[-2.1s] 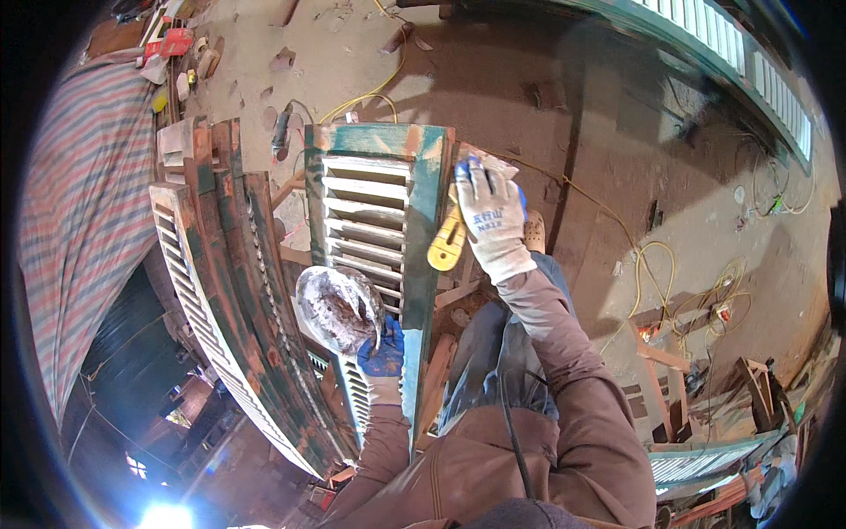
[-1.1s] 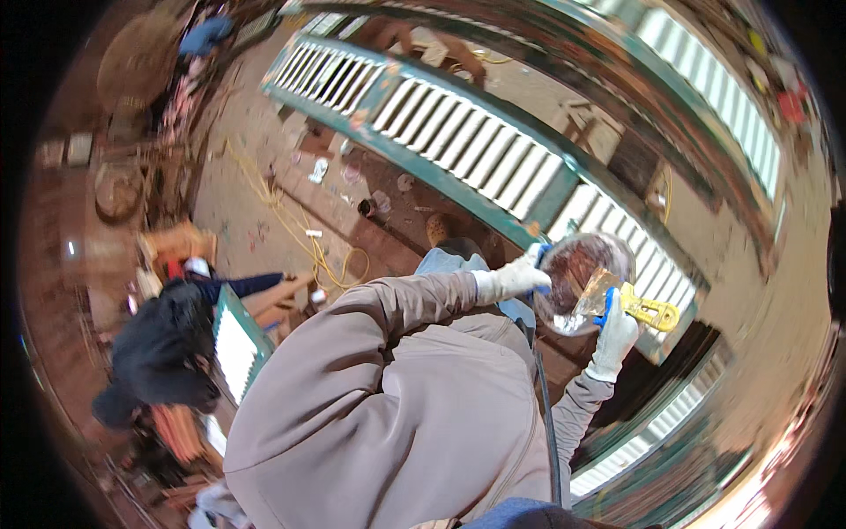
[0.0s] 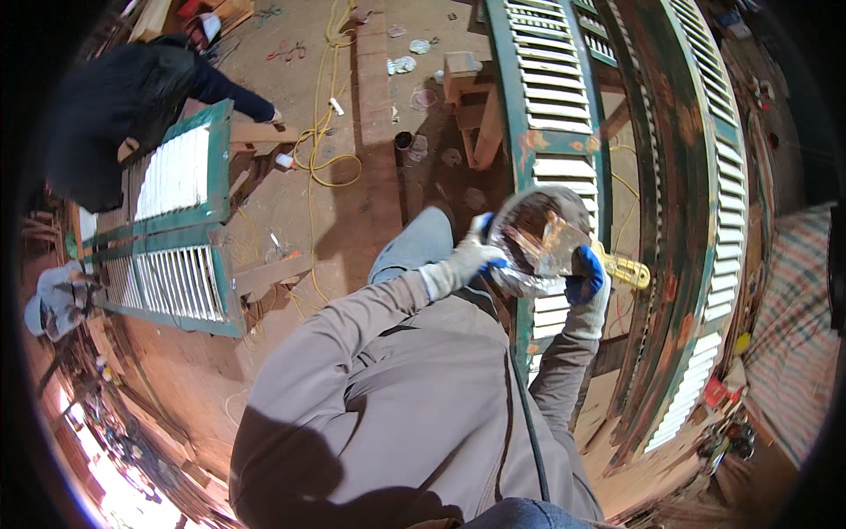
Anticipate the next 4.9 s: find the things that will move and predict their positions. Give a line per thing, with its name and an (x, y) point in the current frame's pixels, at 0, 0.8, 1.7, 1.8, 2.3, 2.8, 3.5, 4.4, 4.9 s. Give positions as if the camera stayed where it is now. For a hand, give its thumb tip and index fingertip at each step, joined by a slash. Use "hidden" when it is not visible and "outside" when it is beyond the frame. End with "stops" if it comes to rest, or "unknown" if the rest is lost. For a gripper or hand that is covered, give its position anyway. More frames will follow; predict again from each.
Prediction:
round metal bowl of putty: (538, 241) (450, 93) (565, 31) (571, 38) (582, 58) stops
yellow-handled putty knife: (594, 257) (520, 141) (571, 114) (545, 115) (422, 112) (480, 120) (465, 134) (495, 105) (482, 115)
left hand: (505, 254)/(498, 216) (410, 118)/(417, 93) (514, 32)/(515, 36) (523, 35)/(523, 39) (502, 60)/(498, 70) (553, 134)/(575, 145) stops
right hand: (589, 260)/(583, 250) (495, 148)/(501, 125) (556, 102)/(570, 99) (532, 103)/(552, 103) (437, 108)/(442, 123) (489, 127)/(493, 142) (480, 136)/(479, 149) (493, 97)/(502, 133) (482, 107)/(489, 135)

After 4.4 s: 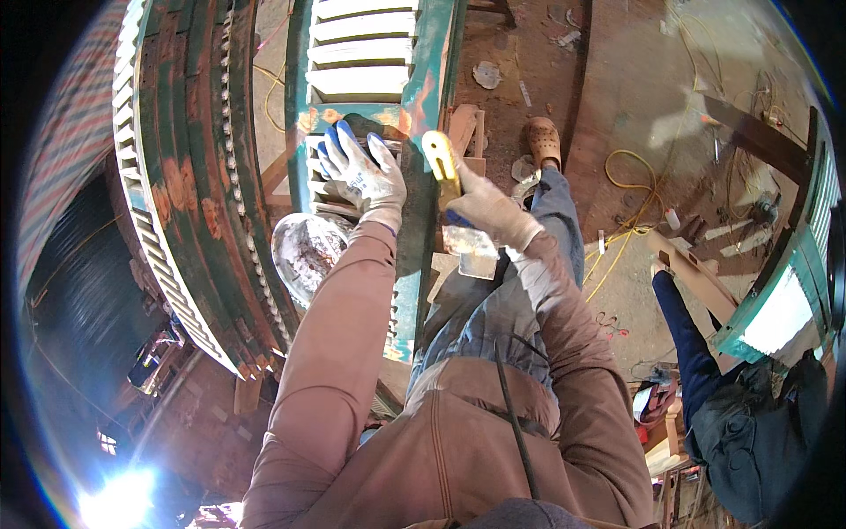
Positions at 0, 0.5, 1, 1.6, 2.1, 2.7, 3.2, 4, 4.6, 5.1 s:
yellow-handled putty knife: (451, 189) (476, 178) (449, 180) (517, 132) (492, 162) (468, 212) (473, 230) (508, 185) (481, 208) (475, 206)
right hand: (450, 201)/(449, 145) (472, 192)/(473, 146) (436, 191)/(437, 143) (491, 139)/(497, 120) (473, 152)/(478, 138) (459, 198)/(468, 173) (462, 219)/(474, 194) (489, 180)/(501, 155) (472, 214)/(469, 187) (469, 201)/(474, 174)

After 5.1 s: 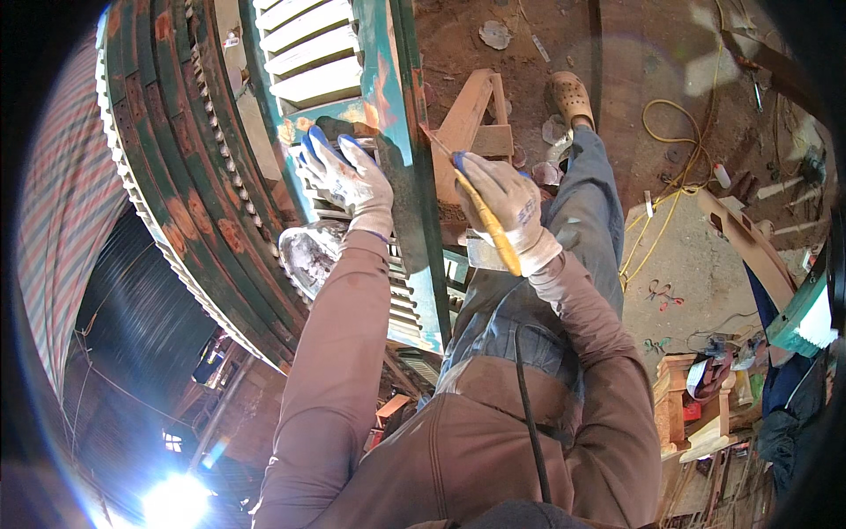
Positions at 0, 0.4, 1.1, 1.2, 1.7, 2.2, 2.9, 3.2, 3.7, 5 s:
yellow-handled putty knife: (472, 194) (429, 205) (496, 195) (482, 192) (439, 191) (455, 186) (418, 192) (480, 204) (471, 189) (471, 187)
right hand: (466, 189)/(463, 159) (429, 198)/(431, 151) (474, 189)/(482, 158) (460, 184)/(468, 153) (425, 181)/(431, 150) (439, 185)/(443, 152) (422, 190)/(425, 155) (467, 201)/(473, 159) (450, 204)/(450, 183) (451, 197)/(453, 155)

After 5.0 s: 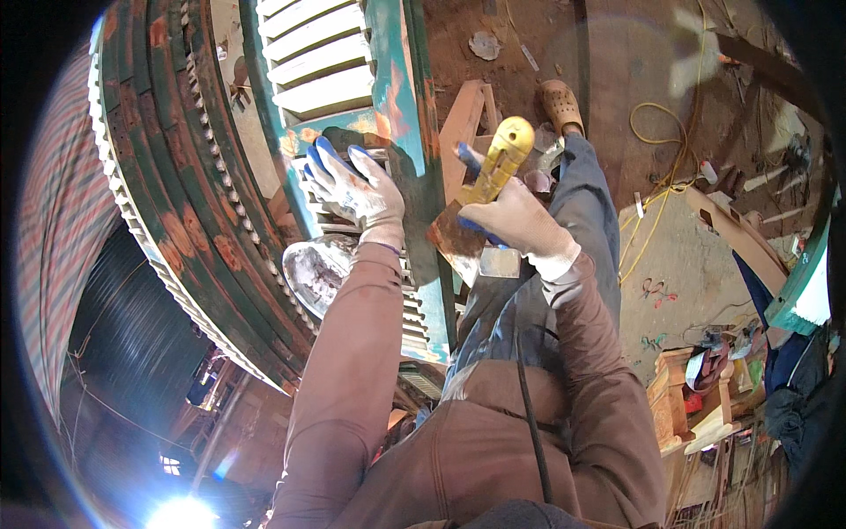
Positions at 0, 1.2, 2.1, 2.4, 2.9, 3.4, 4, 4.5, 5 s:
round metal bowl of putty: (317, 276) (317, 276) (317, 276) (317, 276) (317, 276) (317, 276) (317, 276) (317, 276) (346, 271)
yellow-handled putty knife: (481, 196) (555, 226) (387, 354) (390, 307) (388, 311) (384, 311) (384, 306) (411, 350) (325, 274)
left hand: (357, 150)/(318, 144) (373, 139)/(336, 133) (358, 347)/(360, 333) (370, 304)/(377, 296) (362, 300)/(372, 292) (358, 303)/(370, 292) (356, 297)/(371, 288) (392, 339)/(398, 326) (371, 290)/(358, 262)
right hand: (462, 206)/(461, 164) (526, 259)/(518, 238) (483, 356)/(487, 312) (465, 336)/(463, 299) (476, 362)/(476, 332) (454, 363)/(460, 336) (465, 365)/(461, 350) (419, 380)/(424, 351) (335, 290)/(337, 267)

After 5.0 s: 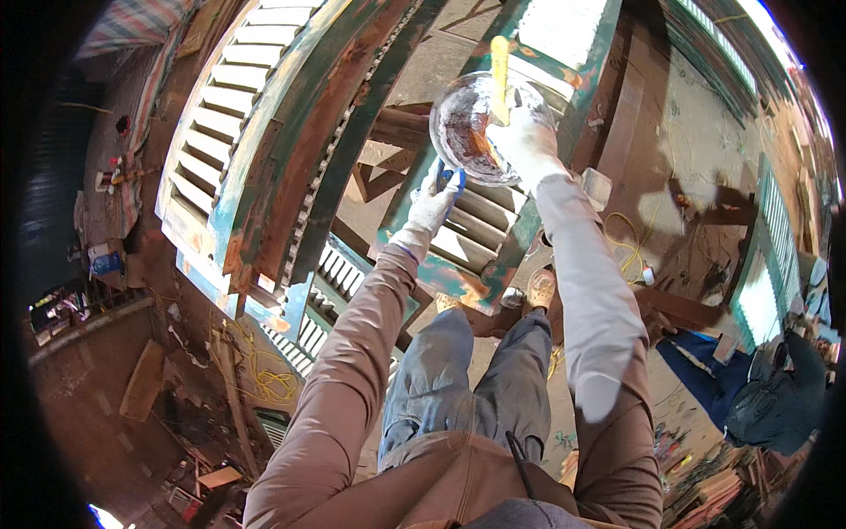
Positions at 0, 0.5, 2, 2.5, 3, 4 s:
yellow-handled putty knife: (500, 103) (523, 112) (564, 336) (498, 345) (470, 334) (481, 341)
right hand: (495, 120)/(507, 109) (498, 127)/(502, 123) (542, 322)/(552, 312) (493, 331)/(506, 319) (476, 329)/(491, 309) (481, 332)/(495, 316)

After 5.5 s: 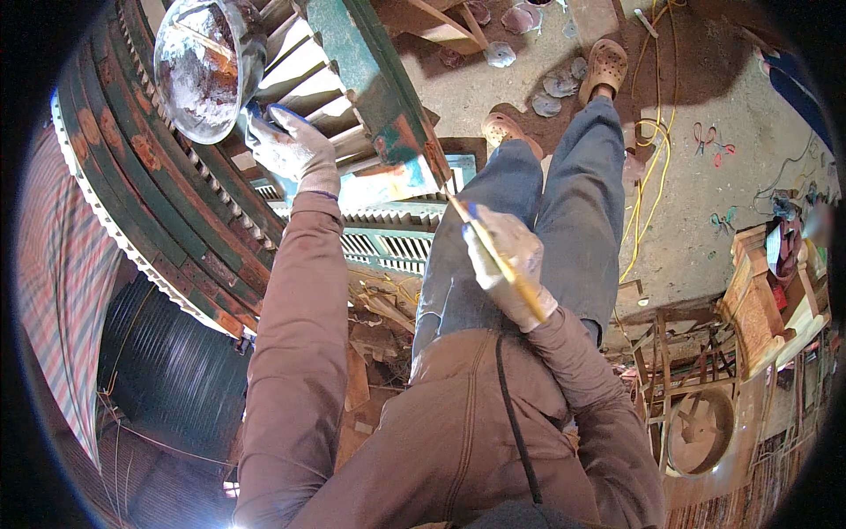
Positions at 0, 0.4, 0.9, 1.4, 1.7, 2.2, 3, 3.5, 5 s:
yellow-handled putty knife: (486, 241) (473, 237) (463, 184) (491, 199) (487, 205) (483, 192) (493, 183) (461, 221) (448, 208)
right hand: (473, 236)/(474, 210) (469, 223)/(466, 192) (461, 213)/(447, 170) (482, 223)/(476, 205) (479, 229)/(479, 211) (491, 217)/(471, 180) (486, 221)/(482, 194) (496, 226)/(468, 189) (478, 226)/(458, 164)

